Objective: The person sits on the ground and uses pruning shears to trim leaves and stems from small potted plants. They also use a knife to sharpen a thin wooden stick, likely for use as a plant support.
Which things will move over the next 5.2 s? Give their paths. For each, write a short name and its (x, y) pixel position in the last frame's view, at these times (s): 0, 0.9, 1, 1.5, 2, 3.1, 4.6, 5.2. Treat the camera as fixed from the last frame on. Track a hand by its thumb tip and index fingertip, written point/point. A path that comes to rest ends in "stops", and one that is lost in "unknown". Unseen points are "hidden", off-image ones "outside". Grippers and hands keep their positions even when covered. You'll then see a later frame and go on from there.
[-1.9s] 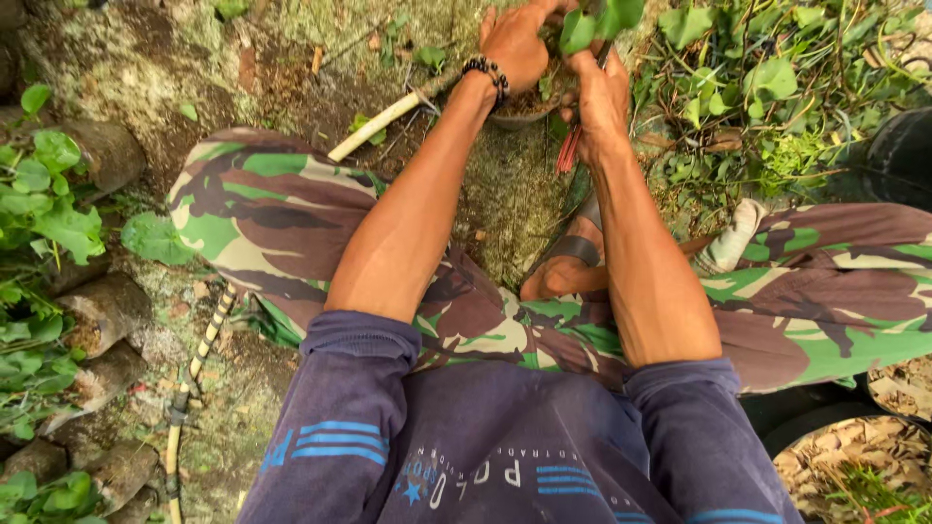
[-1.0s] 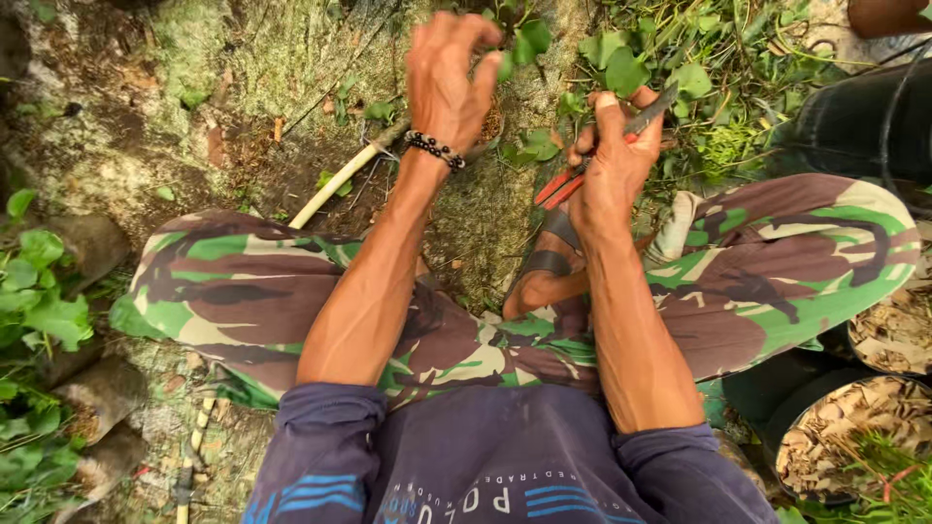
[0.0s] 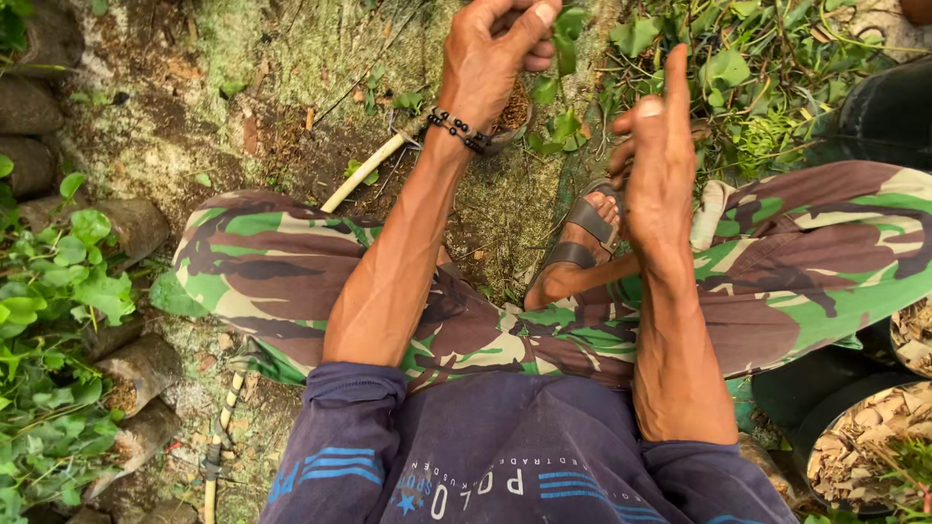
red-handled cutter knife: (603, 135) (600, 87) (600, 82) (580, 158) (587, 138) hidden (580, 158) (582, 160)
short leafy vine cutting: (565, 32) (587, 49) (587, 55) (599, 46) (575, 24) (595, 48) (575, 16) (580, 24)
left hand: (544, 12)/(550, 9) (570, 20)/(566, 8) (570, 19)/(568, 12) (593, 41)/(593, 28) (550, 26)/(555, 19) (578, 37)/(583, 30) (562, 24)/(569, 15) (572, 38)/(580, 32)
right hand: (652, 109)/(682, 57) (583, 100)/(610, 52) (583, 101)/(608, 55) (588, 95)/(610, 68) (590, 104)/(604, 66) (610, 103)/(640, 67) (626, 95)/(616, 53) (602, 84)/(593, 56)

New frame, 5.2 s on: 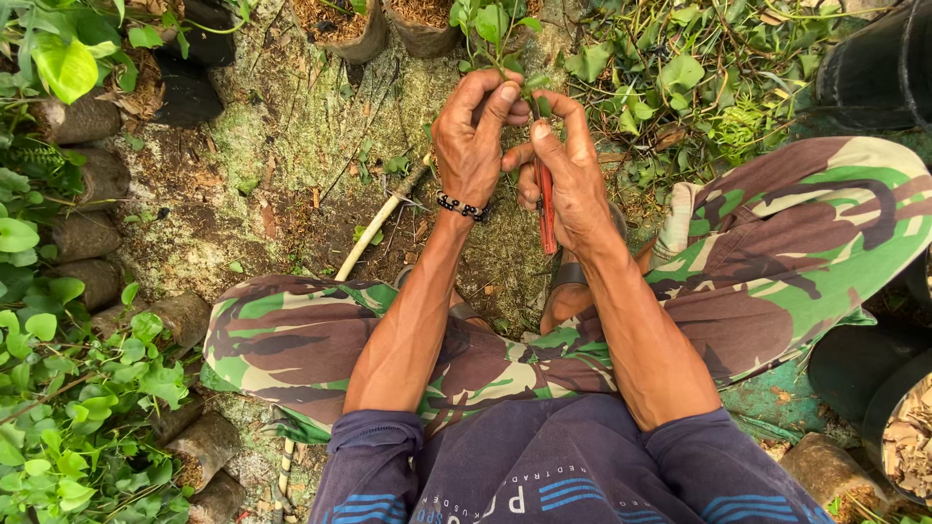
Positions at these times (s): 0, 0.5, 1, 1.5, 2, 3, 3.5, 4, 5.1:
red-handled cutter knife: (545, 189) (563, 182) (537, 185) (553, 150) (571, 109) hidden hidden hidden hidden
short leafy vine cutting: (513, 76) (523, 86) (509, 74) (545, 50) (546, 77) (555, 36) (579, 85) hidden hidden
left hand: (509, 89)/(516, 81) (514, 90)/(519, 88) (506, 86)/(513, 83) (521, 94)/(520, 80) (524, 105)/(527, 98) (519, 91)/(524, 83) (555, 101)/(571, 80) (421, 103)/(415, 100) (447, 103)/(452, 97)
right hand: (542, 122)/(534, 98) (568, 114)/(567, 95) (546, 127)/(536, 106) (573, 109)/(609, 52) (561, 113)/(574, 60) (689, 24)/outside (594, 127)/(613, 93) outside outside

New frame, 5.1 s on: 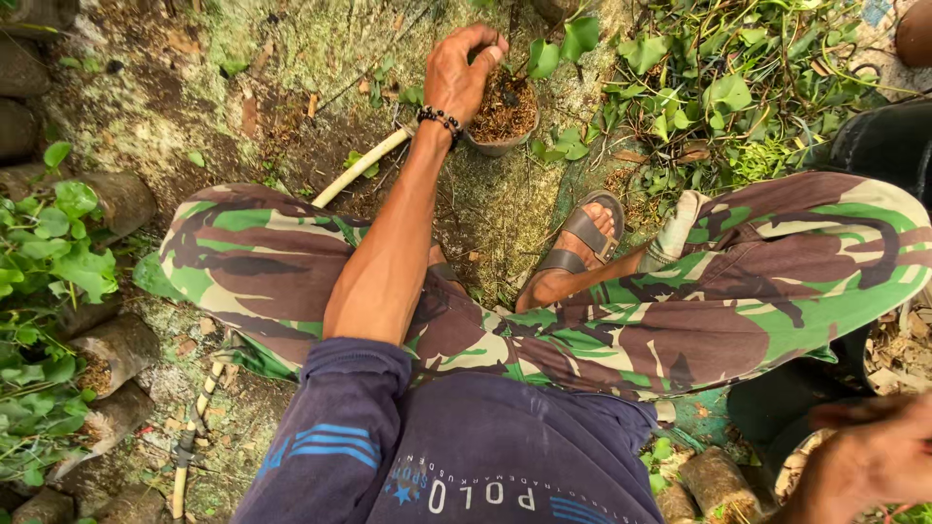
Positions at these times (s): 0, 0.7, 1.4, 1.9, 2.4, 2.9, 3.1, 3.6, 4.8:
red-handled cutter knife: hidden hidden (685, 157) (679, 228) (717, 155) hidden hidden hidden hidden
long leafy vine cutting: (510, 36) (603, 22) (602, 24) (670, 64) (685, 51) (628, 35) (644, 39) (703, 92) (664, 68)
left hand: (496, 47)/(502, 42) (605, 51)/(613, 48) (678, 111)/(691, 95) (699, 121)/(709, 105) (684, 106)/(698, 103) (683, 104)/(679, 102) (689, 115)/(685, 114) (702, 172)/(722, 145) (664, 103)/(673, 86)
right hand: (897, 404)/(909, 403) (718, 166)/(781, 98) (664, 162)/(695, 128) (743, 141)/(779, 110) (706, 150)/(726, 106) (697, 219)/(681, 157) (695, 204)/(681, 152) (645, 186)/(633, 175) (680, 174)/(703, 141)

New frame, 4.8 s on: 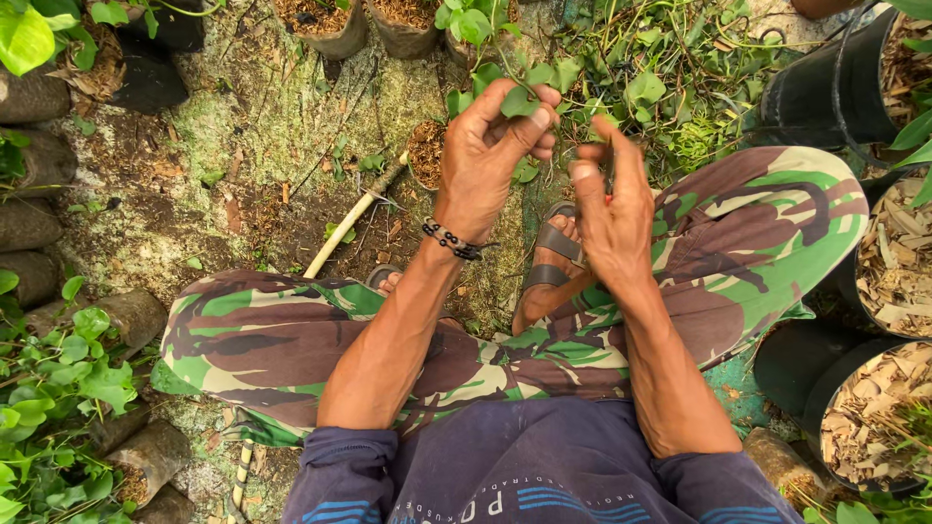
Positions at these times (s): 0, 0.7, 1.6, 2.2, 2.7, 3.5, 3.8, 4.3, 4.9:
red-handled cutter knife: hidden (607, 153) (649, 82) (681, 27) hidden hidden hidden hidden hidden
long leafy vine cutting: (536, 87) (555, 100) (563, 70) (580, 107) (483, 103) hidden hidden hidden hidden
left hand: (544, 114)/(550, 99) (561, 143)/(564, 91) (543, 120)/(545, 114) (550, 153)/(548, 144) (472, 105)/(492, 95) (375, 77)/(377, 79) (455, 135)/(445, 133) (467, 129)/(462, 126) (547, 224)/(549, 213)
right hand: (586, 167)/(600, 136) (581, 145)/(579, 141) (660, 137)/(656, 75) (699, 35)/outside (789, 31)/(793, 35) (733, 246)/(747, 246) (776, 328)/(780, 335) (689, 455)/(694, 455) (750, 305)/(759, 290)

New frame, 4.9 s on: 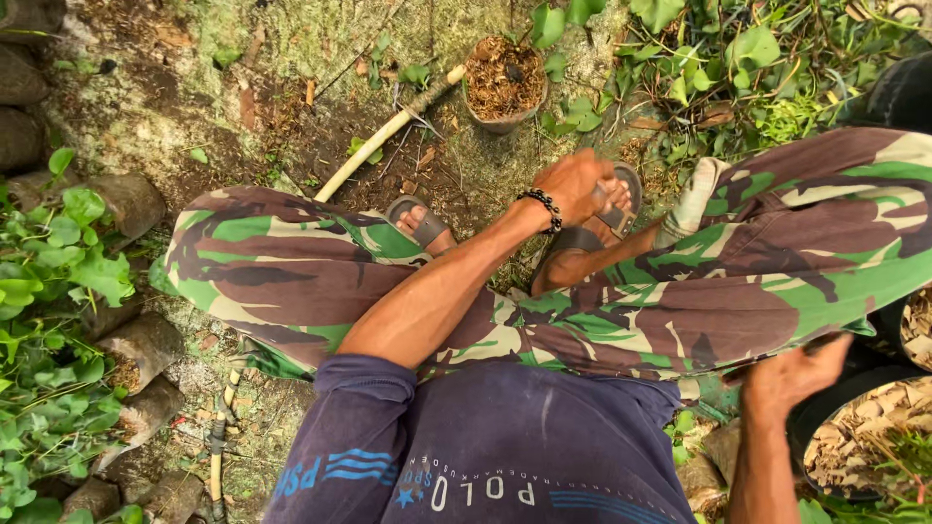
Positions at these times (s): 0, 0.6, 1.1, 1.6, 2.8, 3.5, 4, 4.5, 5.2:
red-handled cutter knife: hidden outside outside outside hidden hidden hidden (869, 204) (727, 173)
small polybag pot of brown mulch: (504, 84) (505, 81) (471, 20) outside outside stops
leafy vine in polybag with support stick: (119, 208) (119, 208) (119, 208) (119, 208) (72, 223) (89, 208) (179, 45) (551, 106) (537, 141)
left hand: (598, 188)/(602, 176) (475, 104)/(460, 93) (441, 67)/(423, 41) (429, 25)/outside (111, 170)/(119, 158) (127, 191)/(134, 185) (209, 53)/(217, 81) (512, 23)/(505, 45) (426, 65)/(428, 61)
right hand: (799, 321)/(812, 307) outside outside outside unknown

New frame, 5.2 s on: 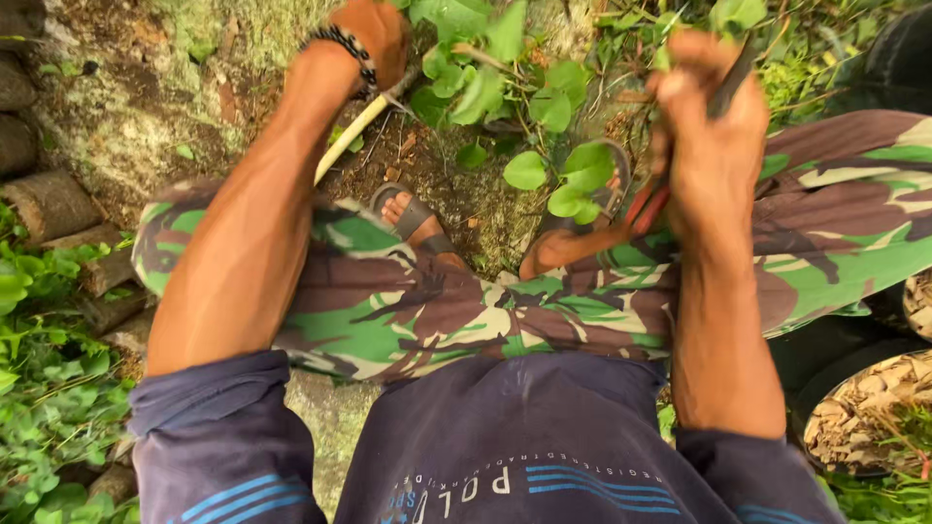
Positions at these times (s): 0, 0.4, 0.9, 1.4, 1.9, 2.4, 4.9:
red-handled cutter knife: (692, 146) (576, 98) (551, 123) hidden hidden hidden hidden
left hand: (397, 49)/(401, 45) (529, 45)/(537, 39) (507, 83)/(519, 83) (513, 73)/(539, 50) (500, 91)/(516, 75) (507, 83)/(518, 68) unknown
right hand: (669, 85)/(678, 57) (540, 101)/(546, 90) (516, 129)/(517, 121) (524, 112)/(532, 105) (542, 88)/(553, 84) (525, 102)/(545, 68) (721, 182)/(740, 165)

